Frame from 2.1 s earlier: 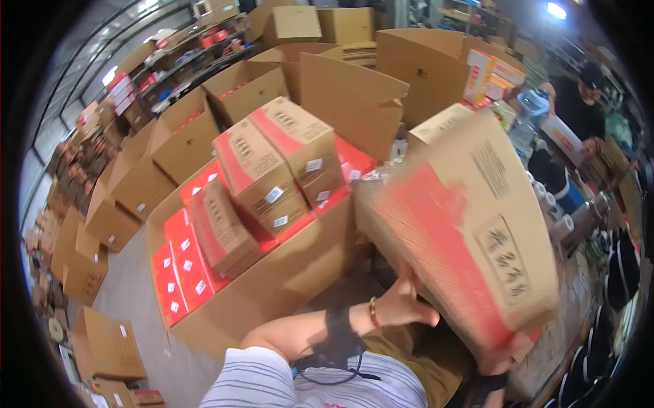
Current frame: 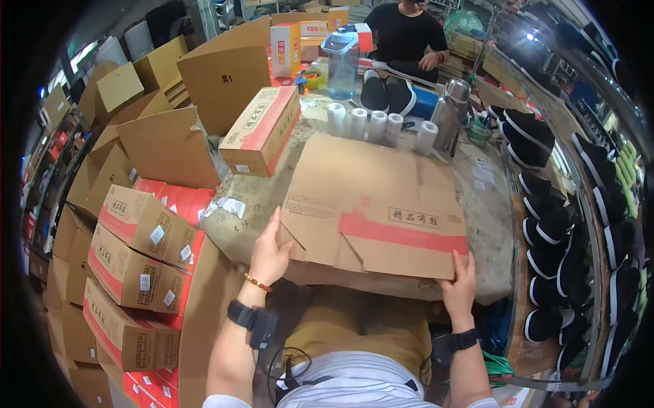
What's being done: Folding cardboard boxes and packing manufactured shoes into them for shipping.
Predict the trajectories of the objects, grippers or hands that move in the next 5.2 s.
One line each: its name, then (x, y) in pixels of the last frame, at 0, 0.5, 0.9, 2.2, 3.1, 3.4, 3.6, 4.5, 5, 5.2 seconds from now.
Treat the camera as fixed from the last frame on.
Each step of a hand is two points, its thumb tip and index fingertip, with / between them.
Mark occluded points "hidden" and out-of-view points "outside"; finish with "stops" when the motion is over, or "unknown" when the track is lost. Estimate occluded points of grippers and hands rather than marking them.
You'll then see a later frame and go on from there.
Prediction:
brown shoe box with red stripe: (373, 209) (405, 223) (390, 199) (414, 237) (386, 179) (379, 183) (379, 185) (379, 185) (375, 179) (383, 181)
black cloth shoe: hidden hidden hidden hidden hidden hidden hidden (500, 254) (385, 194) (385, 194)
left hand: (288, 243)/(276, 209) (296, 191)/(300, 150) (333, 173)/(323, 139) (413, 226)/(402, 197) (413, 205)/(409, 191) (389, 224)/(390, 220) (458, 240)/(452, 231) (345, 198)/(349, 176) (308, 191)/(303, 154) (336, 196)/(308, 155)
right hand: (433, 278)/(456, 251) (518, 225)/(531, 196) (417, 194)/(412, 187) (504, 234)/(505, 221) (454, 193)/(445, 182) (441, 218)/(429, 205) (436, 246)/(424, 235) (495, 239)/(475, 219) (459, 183)/(458, 183) (441, 199)/(452, 184)

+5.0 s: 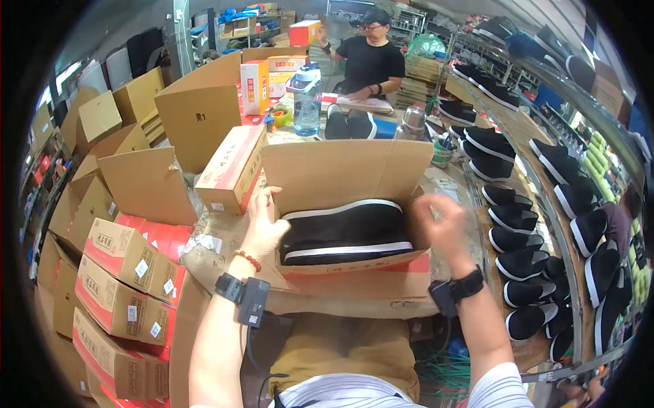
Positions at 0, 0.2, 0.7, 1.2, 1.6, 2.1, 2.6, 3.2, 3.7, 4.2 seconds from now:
brown shoe box with red stripe: (345, 209) (353, 211) (354, 229) (358, 231) (360, 237) (343, 239) (75, 341) (86, 324) stops
brown shoe box with red stripe: hidden hidden hidden hidden hidden hidden (343, 242) (343, 242) (354, 236) (363, 243)
left hand: (284, 224)/(278, 190) (310, 227)/(283, 191) (325, 267)/(335, 212) (345, 267)/(345, 222) (344, 270)/(345, 225) (299, 300)/(231, 267) (88, 381)/(85, 362) (106, 334)/(79, 318) (273, 273)/(261, 241) (254, 245)/(247, 200)
right hand: (419, 205)/(419, 205) (409, 222)/(419, 206) (404, 258)/(385, 210) (408, 265)/(394, 221) (401, 253)/(393, 228) (420, 252)/(400, 243) (268, 351)/(245, 327) (378, 305)/(375, 301) (404, 297)/(425, 269) (463, 255)/(472, 222)

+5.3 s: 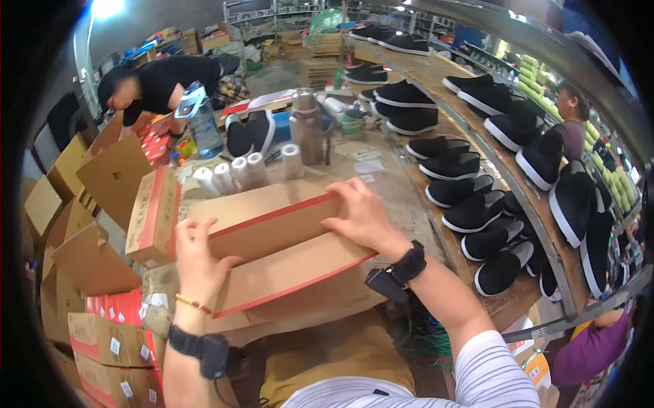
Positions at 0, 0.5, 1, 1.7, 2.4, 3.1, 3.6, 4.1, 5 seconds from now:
brown shoe box with red stripe: (281, 250) (266, 245) (271, 245) (235, 239) (235, 239) (245, 261) (257, 267) (274, 262) hidden
pair of black cloth shoes: (465, 202) (449, 200) (454, 198) (392, 248) (272, 243) hidden hidden hidden hidden
left hand: (226, 259)/(209, 222) (234, 259)/(223, 230) (244, 258)/(239, 226) (319, 283)/(307, 241) (196, 241)/(189, 226) (258, 279)/(256, 231) (273, 272)/(265, 219) (274, 293)/(270, 257) unknown
right hand: (325, 220)/(331, 192) (446, 181)/(458, 172) (473, 179)/(458, 172) (411, 259)/(386, 224) (359, 187)/(366, 187) (346, 261)/(306, 208) (342, 239)/(312, 191) (362, 205)/(354, 184) (238, 366)/(215, 322)

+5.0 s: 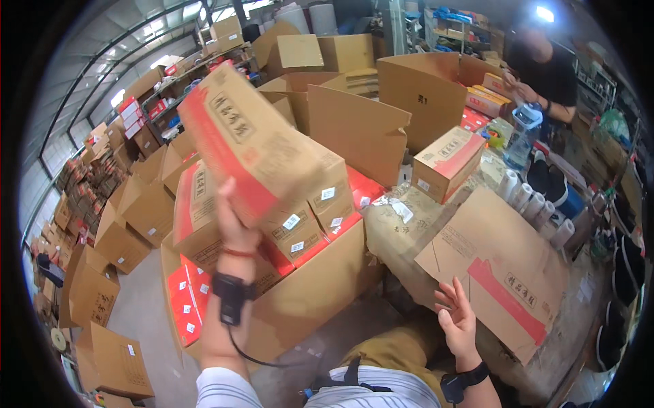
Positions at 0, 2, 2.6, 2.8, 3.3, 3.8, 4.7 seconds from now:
brown shoe box with red stripe: (250, 143) (366, 194) stops
left hand: (235, 183)/(246, 167) (409, 261)/(405, 226) (426, 246)/(428, 237) (410, 229)/(416, 226) (449, 240)/(447, 224) (516, 312)/(522, 305) (512, 316)/(515, 309)
right hand: (436, 318)/(457, 278) (516, 352)/(534, 341) (505, 346)/(542, 337) (504, 333)/(547, 327) (497, 381)/(508, 370) outside outside

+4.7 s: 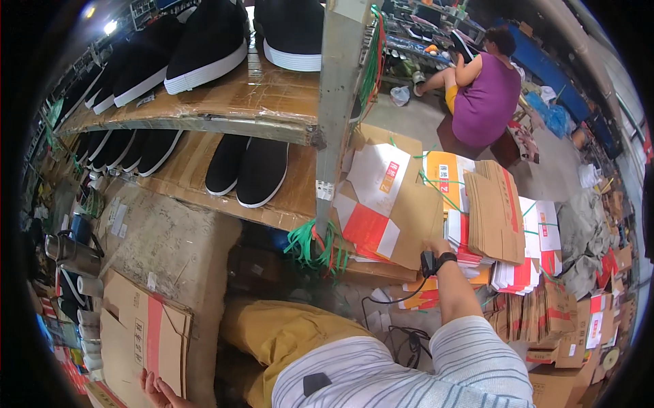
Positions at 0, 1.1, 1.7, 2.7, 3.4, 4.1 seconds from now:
white, orange and red shoe box: (388, 199) (463, 174) (221, 311) (131, 387) (111, 359) (119, 363)
flat white and red box blank: hidden hidden (212, 355) hidden outside outside
left hand: (158, 381)/(152, 373) (184, 369)/(176, 361) (208, 355)/(190, 353) unknown
right hand: (421, 240)/(435, 245) (498, 163)/(497, 159) (409, 176)/(280, 105) (180, 328)/(161, 292) (99, 350)/(99, 346) (111, 326)/(95, 301)

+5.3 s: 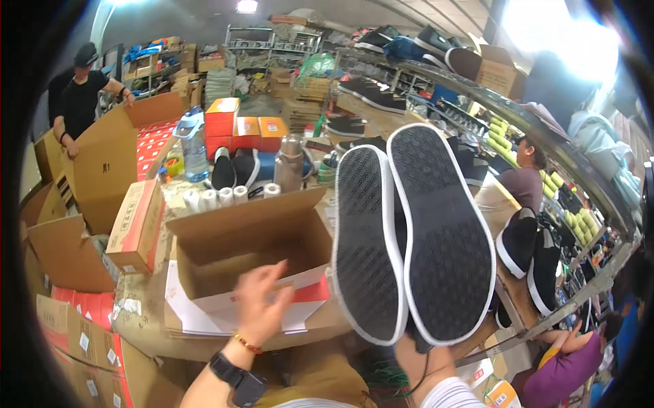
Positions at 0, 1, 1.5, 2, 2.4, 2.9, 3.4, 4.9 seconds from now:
white, orange and red shoe box: (250, 255) (260, 237) (263, 262) (260, 268) (258, 278) hidden hidden hidden
pair of black shoes with white-edged soles: (414, 240) (260, 259) hidden hidden hidden hidden hidden hidden
left hand: (286, 292)/(283, 265) (202, 251)/(191, 221) (216, 281)/(215, 260) (253, 304)/(244, 253) (228, 345)/(166, 286) unknown
right hand: (402, 234)/(393, 232) (344, 215)/(342, 215) (325, 253)/(309, 214) (308, 284)/(295, 240) (359, 247)/(346, 227) unknown

